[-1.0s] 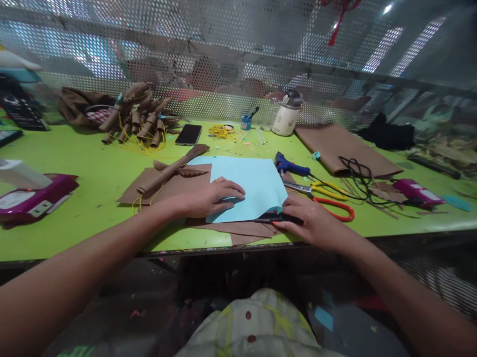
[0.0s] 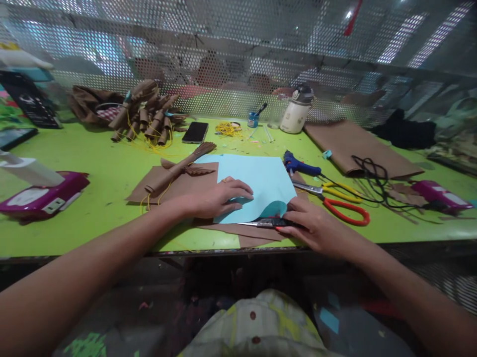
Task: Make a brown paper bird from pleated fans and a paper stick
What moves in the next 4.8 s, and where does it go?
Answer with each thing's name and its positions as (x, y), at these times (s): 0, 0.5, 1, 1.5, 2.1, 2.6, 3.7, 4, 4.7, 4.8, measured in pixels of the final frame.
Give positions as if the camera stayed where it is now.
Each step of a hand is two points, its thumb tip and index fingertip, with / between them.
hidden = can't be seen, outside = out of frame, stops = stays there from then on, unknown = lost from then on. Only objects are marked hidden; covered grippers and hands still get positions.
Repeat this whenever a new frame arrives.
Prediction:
red and black utility knife: (276, 224) (264, 223) (254, 222) (276, 230) (265, 164) (255, 170) hidden hidden hidden hidden
small light blue paper strip: (267, 205) (261, 204) (258, 201) (263, 206) (267, 211) (263, 209) (256, 165) (253, 176) (241, 158) (241, 160)
left hand: (242, 207)/(254, 202) (243, 207)/(254, 203) (243, 207)/(252, 203) (244, 209)/(253, 202) (246, 225)/(244, 204) (242, 214)/(248, 192) (243, 151)/(249, 146) (248, 160)/(257, 154) (251, 158)/(257, 156) (256, 162)/(259, 158)
right hand: (282, 229)/(285, 231) (269, 229)/(266, 227) (262, 229)/(257, 225) (292, 236)/(279, 226) (267, 170)/(270, 172) (261, 174)/(259, 173) (290, 159)/(276, 153) (280, 186)/(269, 183) (265, 169)/(270, 181) (264, 169)/(269, 182)

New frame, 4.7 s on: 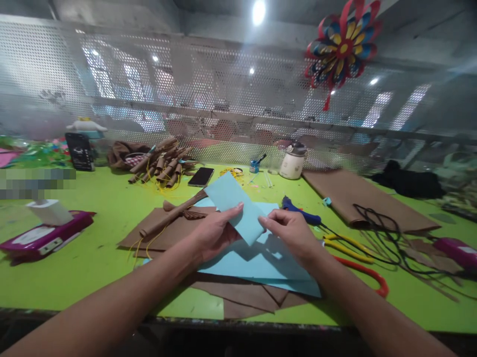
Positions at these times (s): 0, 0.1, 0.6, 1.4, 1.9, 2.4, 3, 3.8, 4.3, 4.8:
small light blue paper strip: (237, 207) (237, 208) (241, 210) (242, 213) (239, 208) (242, 211) (247, 212) stops
left hand: (246, 208)/(253, 205) (250, 212)/(255, 208) (252, 218)/(256, 214) (245, 209)/(251, 210) (245, 210)/(242, 216) (248, 210)/(249, 216) (251, 225)/(245, 221) (246, 220)/(244, 225) stops
right hand: (260, 220)/(266, 232) (259, 220)/(265, 233) (260, 215)/(266, 223) (257, 220)/(265, 234) (258, 218)/(264, 232) (253, 224)/(260, 238) (252, 227)/(260, 242) (265, 212)/(267, 230) (255, 223)/(264, 240) (247, 233)/(256, 243)

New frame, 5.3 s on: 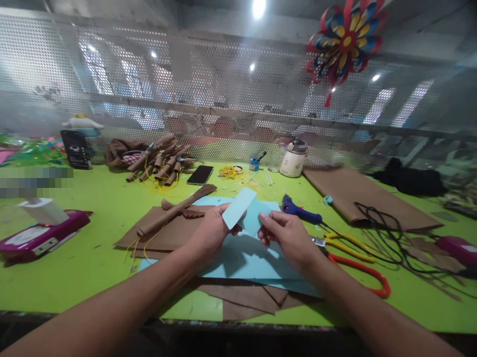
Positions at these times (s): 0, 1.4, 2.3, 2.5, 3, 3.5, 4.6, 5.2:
small light blue paper strip: (246, 208) (220, 192) (225, 200) (228, 200) (218, 198) (207, 194) (198, 189) (200, 188)
scissors with red and yellow handles: (323, 244) (323, 244) (323, 244) (323, 244) (324, 246) (340, 246) (229, 237) (206, 219)
left hand: (248, 218)/(244, 223) (231, 198)/(226, 198) (232, 203)/(228, 201) (234, 203)/(231, 203) (233, 203)/(229, 201) (226, 197)/(224, 194) (216, 190)/(214, 187) (221, 186)/(221, 180)
right hand: (259, 216)/(264, 234) (286, 215)/(281, 215) (293, 205)/(290, 208) (319, 216)/(316, 219) (346, 262)/(324, 241) (367, 263)/(344, 244) (277, 250)/(270, 263) (260, 231)/(234, 232)

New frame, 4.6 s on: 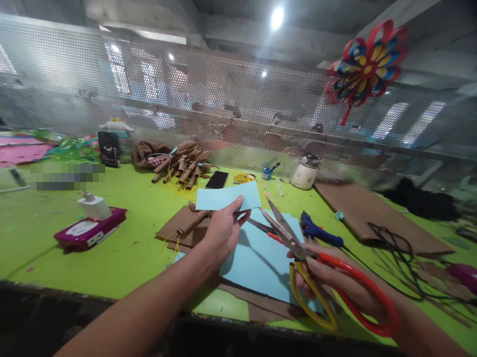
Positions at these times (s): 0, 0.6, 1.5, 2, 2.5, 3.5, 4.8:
small light blue paper strip: (228, 197) (235, 198) (234, 199) (238, 200) (238, 201) (249, 207) (325, 263)
scissors with red and yellow handles: (297, 250) (280, 238) (276, 236) (278, 232) (278, 231) (326, 271) hidden
large light blue paper sheet: (259, 254) (259, 254) (259, 254) (259, 254) (259, 254) (259, 254) (275, 248)
left hand: (244, 199)/(242, 196) (254, 198)/(253, 192) (254, 199)/(251, 191) (258, 203)/(258, 198) (259, 205)/(258, 199) (263, 213)/(260, 211) (295, 282)/(308, 245)
right hand: (307, 260)/(298, 271) (293, 242)/(265, 241) (291, 242)/(265, 243) (293, 237)/(266, 239) (292, 237)/(268, 238) (345, 286)/(320, 262) (322, 257)/(309, 242)

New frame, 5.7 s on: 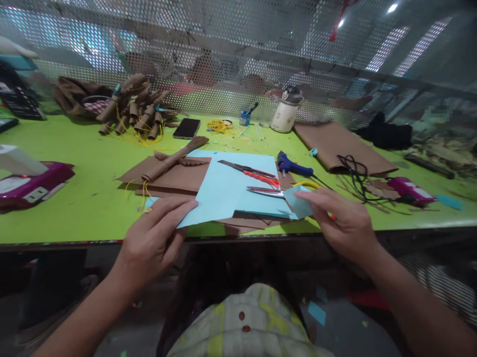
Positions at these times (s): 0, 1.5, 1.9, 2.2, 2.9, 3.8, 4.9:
small light blue paper strip: (298, 201) hidden hidden hidden hidden (244, 144) (247, 162)
large light blue paper sheet: (240, 185) (239, 175) (240, 172) (240, 175) (241, 171) (242, 182) (242, 182)
left hand: (181, 225)/(201, 203) (194, 218)/(211, 206) (201, 208)/(214, 200) (206, 202)/(214, 197) (205, 214)/(210, 214) (233, 129)/(238, 137) (240, 157)/(245, 153)
right hand: (312, 208)/(295, 194) (274, 205)/(268, 213) (261, 199)/(261, 203) (265, 197)/(264, 201) (258, 196)/(253, 200) (264, 154)/(252, 144) (255, 160)/(253, 157)

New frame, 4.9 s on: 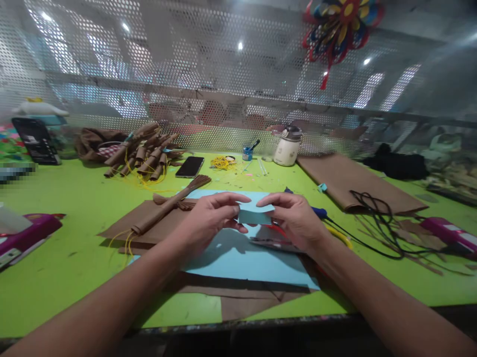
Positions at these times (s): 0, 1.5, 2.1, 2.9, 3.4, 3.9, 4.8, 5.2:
left hand: (244, 208)/(250, 202) (254, 212)/(249, 220) (251, 213)/(251, 221) (257, 220)/(251, 229) (255, 222)/(248, 234) (252, 214)/(249, 222) (251, 213)/(244, 221) (249, 215)/(245, 216)
right hand: (263, 211)/(260, 206) (257, 214)/(261, 218) (256, 215)/(260, 216) (256, 213)/(257, 218) (254, 214)/(259, 223) (255, 209)/(258, 222) (260, 210)/(253, 206) (254, 223)/(250, 220)

